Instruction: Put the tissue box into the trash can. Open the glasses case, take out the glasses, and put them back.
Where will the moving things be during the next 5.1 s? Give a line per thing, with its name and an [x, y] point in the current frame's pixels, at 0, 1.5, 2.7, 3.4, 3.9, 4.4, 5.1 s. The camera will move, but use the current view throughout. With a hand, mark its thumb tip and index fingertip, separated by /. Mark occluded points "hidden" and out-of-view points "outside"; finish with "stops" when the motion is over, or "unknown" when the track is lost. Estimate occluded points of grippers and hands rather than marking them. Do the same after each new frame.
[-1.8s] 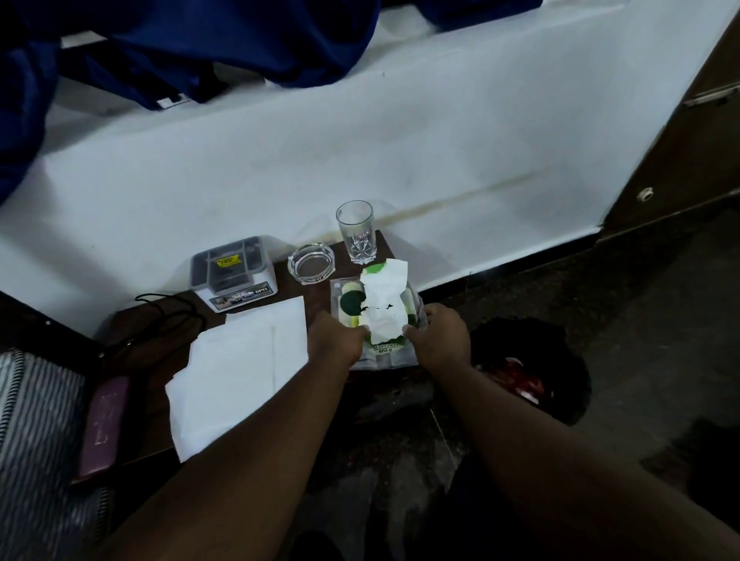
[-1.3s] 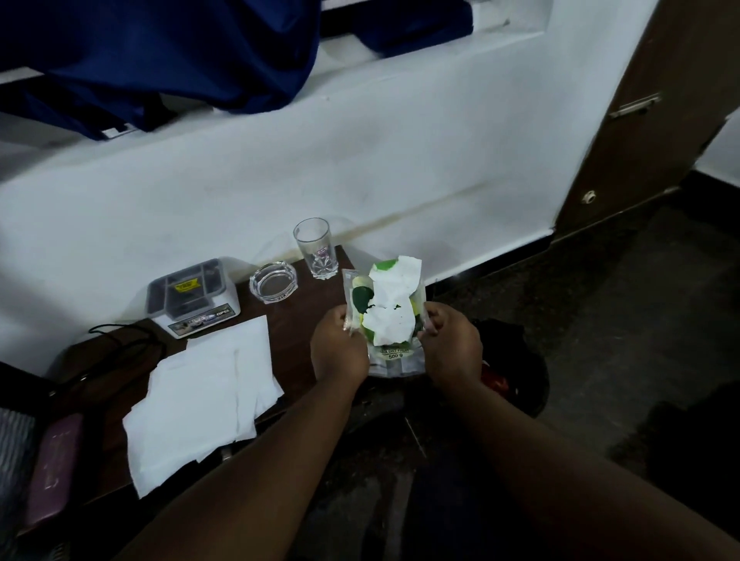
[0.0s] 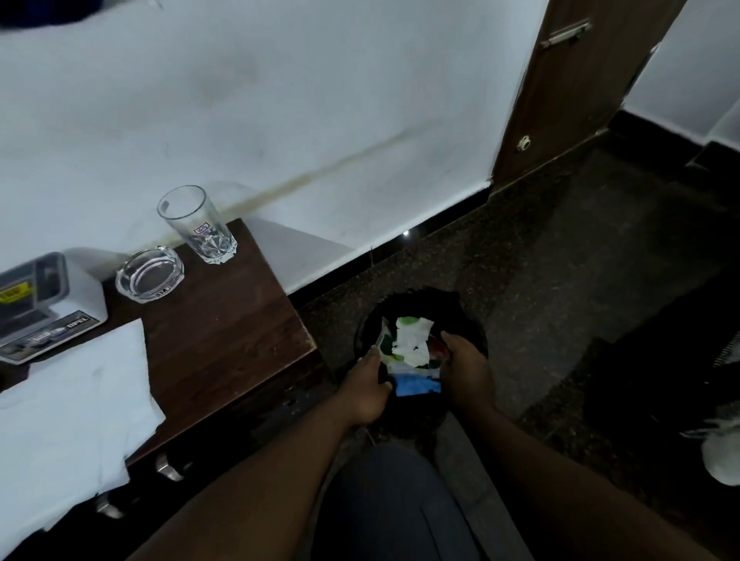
purple glasses case: outside outside outside outside [89, 457] outside outside
left hand: [390, 381]/[370, 344] outside outside outside outside outside outside
right hand: [450, 357]/[444, 342] outside outside outside outside/[30, 485] outside/[8, 426] outside

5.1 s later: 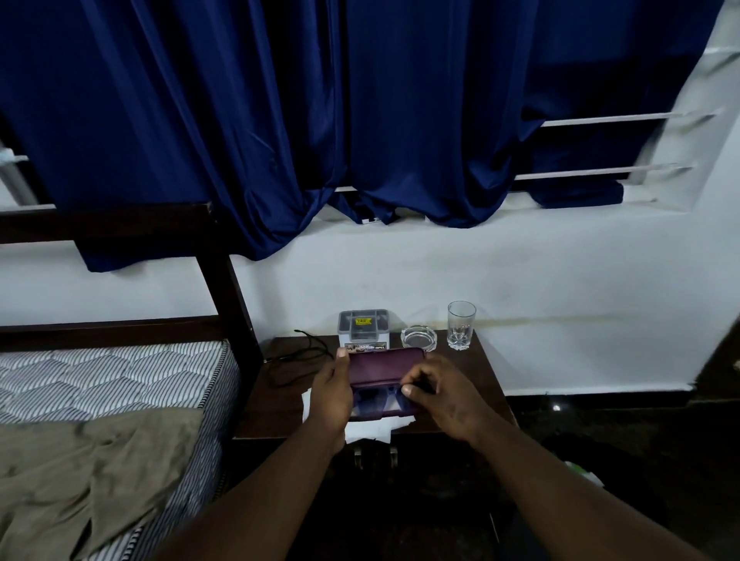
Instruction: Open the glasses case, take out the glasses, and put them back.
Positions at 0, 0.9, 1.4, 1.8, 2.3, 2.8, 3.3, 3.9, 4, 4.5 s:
purple glasses case: [385, 383] [381, 375] [371, 375] [373, 377] [348, 393] [297, 404] [275, 410] stops
left hand: [343, 348]/[359, 369] [342, 344]/[363, 352] [336, 355]/[357, 360] [338, 373]/[347, 363] [324, 400]/[324, 387] [282, 421]/[277, 413] [267, 427]/[263, 421] [261, 425]/[261, 424] [262, 421]/[255, 424] [354, 402]/[343, 388]
right hand: [404, 391]/[406, 391] [408, 382]/[425, 350] [410, 398]/[410, 370] [406, 388]/[403, 369] [380, 376]/[380, 374] [321, 380]/[323, 383] [280, 387]/[287, 383] [275, 391]/[288, 379] [280, 393]/[290, 381] [378, 406]/[381, 392]

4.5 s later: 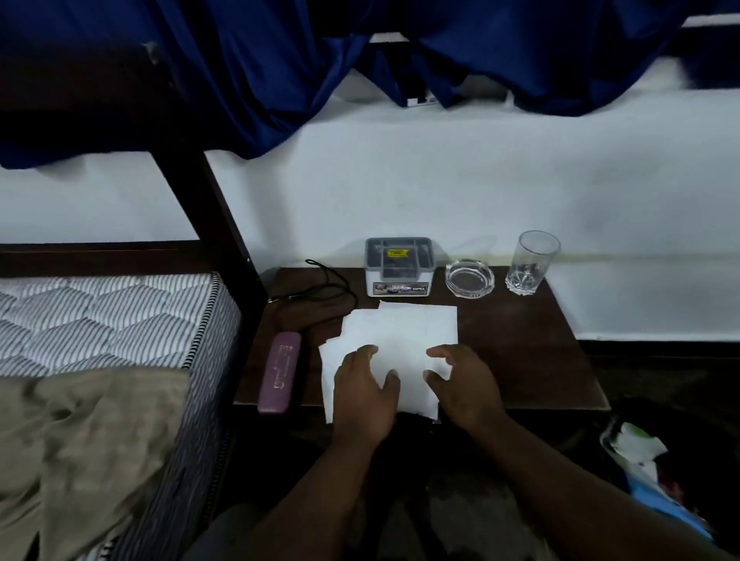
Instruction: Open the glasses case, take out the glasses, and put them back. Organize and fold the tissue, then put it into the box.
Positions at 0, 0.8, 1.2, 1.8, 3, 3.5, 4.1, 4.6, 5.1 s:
stack of white tissues: [399, 356] [399, 356] [399, 356] [410, 355] [412, 358] [412, 351] [407, 336] [381, 388] [385, 378]
left hand: [394, 371]/[377, 348] [376, 360]/[350, 333] [376, 370]/[354, 333] [381, 354]/[360, 326] [403, 367]/[386, 334] [405, 364]/[385, 330] [361, 311]/[379, 320] [370, 381]/[369, 369] [365, 373]/[362, 362]
right hand: [426, 375]/[429, 355] [407, 369]/[419, 339] [397, 348]/[425, 310] [442, 329]/[456, 308] [434, 321]/[459, 291] [430, 327]/[450, 297] [425, 324]/[418, 310] [396, 375]/[400, 357] [417, 323]/[431, 311]

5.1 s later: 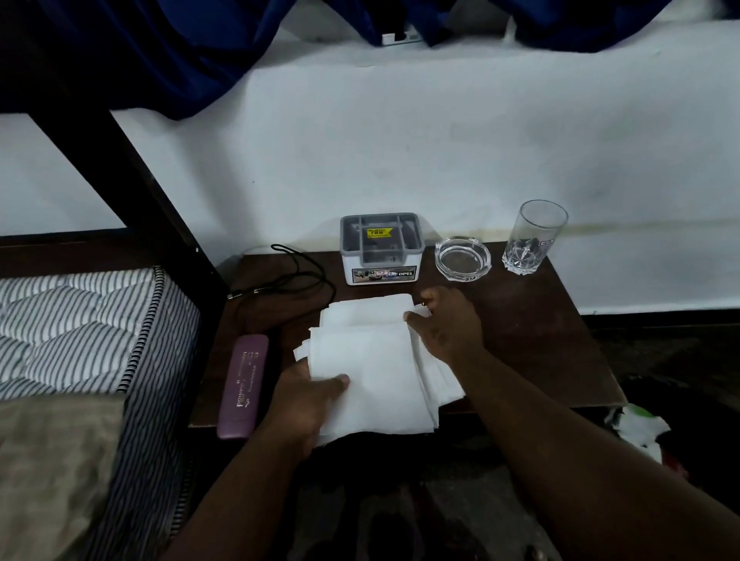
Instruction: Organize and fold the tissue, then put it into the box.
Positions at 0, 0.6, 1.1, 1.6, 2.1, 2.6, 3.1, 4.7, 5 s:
stack of white tissues: [370, 379] [371, 380] [367, 380] [366, 378] [375, 375] [396, 371] [387, 359] [359, 360] [365, 364]
white tissue sheet: [370, 311] [362, 312] [376, 313] [385, 310] [466, 246] [395, 352] [386, 352] hidden hidden
white tissue sheet: hidden hidden hidden hidden [437, 343] hidden hidden [433, 325] [452, 272]
left hand: [346, 381]/[342, 366] [344, 380]/[341, 367] [343, 380]/[341, 367] [342, 379]/[340, 366] [351, 383]/[354, 360] [367, 359]/[379, 343] [358, 354]/[371, 343] [340, 379]/[339, 359] [347, 380]/[345, 360]
right hand: [405, 315]/[420, 299] [390, 306]/[396, 303] [401, 304]/[402, 280] [409, 280]/[408, 272] [537, 199]/[527, 183] [427, 313]/[427, 299] [417, 330]/[440, 303] [444, 298]/[441, 293] [486, 238]/[488, 224]

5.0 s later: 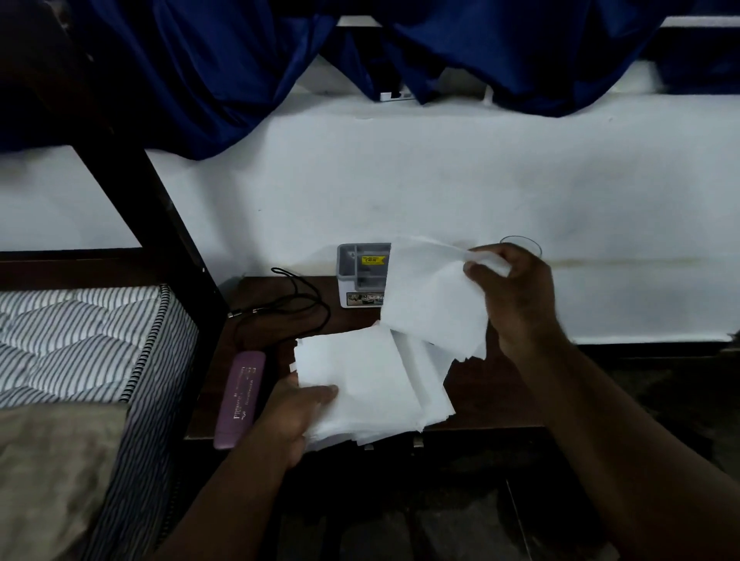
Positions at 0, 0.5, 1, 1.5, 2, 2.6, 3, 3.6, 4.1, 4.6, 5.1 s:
stack of white tissues: [356, 381] [364, 380] [372, 379] [360, 385] [346, 378] [357, 381] [378, 410] [381, 382] [368, 384] [342, 383] [341, 382]
white tissue sheet: [437, 296] [375, 366] [373, 371] hidden hidden hidden hidden hidden hidden hidden hidden
white tissue sheet: hidden hidden hidden hidden [421, 371] [438, 303] [380, 340] [381, 377] hidden hidden hidden
right hand: [467, 267]/[468, 255] [396, 335]/[399, 317] [401, 345]/[426, 307] [389, 378]/[399, 345] [422, 368]/[444, 352] [440, 282]/[443, 273] [399, 312]/[381, 308] [403, 344]/[411, 324] [402, 382]/[395, 361] [419, 352]/[427, 331] [412, 360]/[426, 347]

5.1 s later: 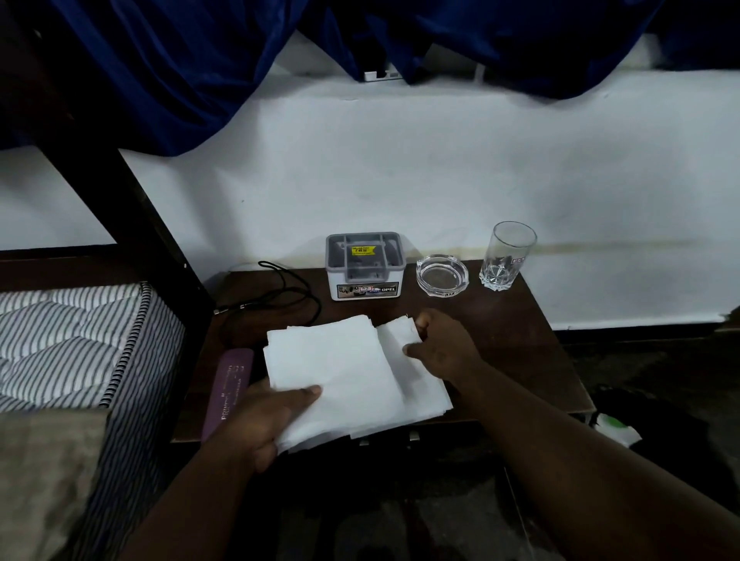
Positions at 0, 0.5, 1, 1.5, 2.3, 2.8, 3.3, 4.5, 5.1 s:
stack of white tissues: [333, 378] [329, 379] [328, 380] [356, 382] [358, 370] [363, 381] [359, 369] [313, 360] [318, 364]
white tissue sheet: [414, 368] [407, 354] [427, 324] [392, 305] [360, 355] [345, 301] [355, 354] hidden hidden
white tissue sheet: hidden hidden hidden hidden hidden hidden hidden [404, 377] [416, 344]
left hand: [323, 393]/[318, 377] [321, 393]/[315, 375] [320, 396]/[315, 378] [349, 393]/[342, 378] [337, 388]/[346, 369] [351, 383]/[344, 369] [323, 384]/[335, 369] [305, 381]/[305, 369] [309, 383]/[309, 367]
right hand: [406, 353]/[420, 339] [406, 327]/[422, 328] [446, 294]/[448, 285] [416, 267]/[417, 253] [392, 325]/[412, 295] [379, 308]/[366, 296] [386, 336]/[396, 305] [390, 369]/[410, 333] [427, 327]/[432, 316]

